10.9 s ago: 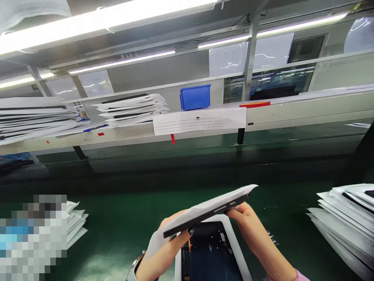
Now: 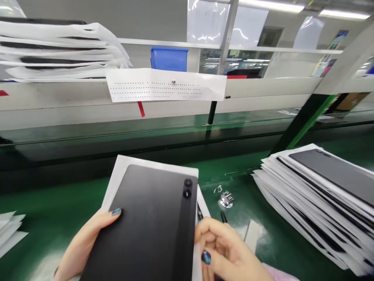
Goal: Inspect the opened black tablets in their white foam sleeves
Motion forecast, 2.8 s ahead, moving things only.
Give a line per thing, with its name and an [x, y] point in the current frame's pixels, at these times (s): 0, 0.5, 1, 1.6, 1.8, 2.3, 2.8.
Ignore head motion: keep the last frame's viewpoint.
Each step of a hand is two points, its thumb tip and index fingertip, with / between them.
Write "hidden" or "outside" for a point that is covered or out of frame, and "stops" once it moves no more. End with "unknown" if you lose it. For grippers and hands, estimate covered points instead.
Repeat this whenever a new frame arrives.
black tablet with white foam sleeve: [149, 226] [153, 207] [150, 214] [144, 216] [144, 213] [153, 213] [159, 215]
right hand: [199, 253]/[198, 251] [187, 196]/[178, 192] [187, 227]/[163, 228] [181, 242]/[166, 254] [181, 243]/[164, 262] [195, 192]/[190, 193] [190, 199]/[186, 171]

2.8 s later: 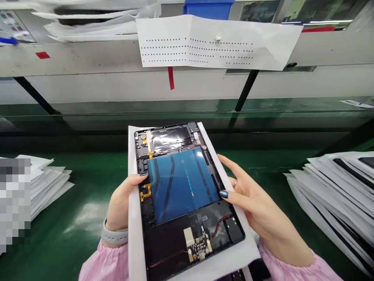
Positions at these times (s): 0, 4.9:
black tablet with white foam sleeve: [184, 195] [198, 200]
left hand: [149, 176]/[151, 172] [157, 216]/[163, 184]

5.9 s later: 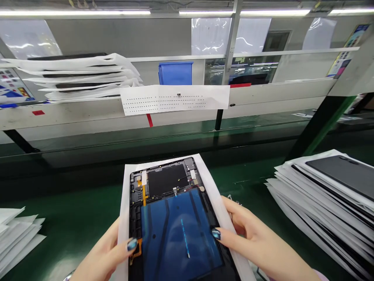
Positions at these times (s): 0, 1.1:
black tablet with white foam sleeve: [176, 225] [192, 264]
left hand: [134, 220]/[141, 212] [162, 227]/[158, 214]
right hand: [211, 228]/[198, 203] [233, 225]/[230, 211]

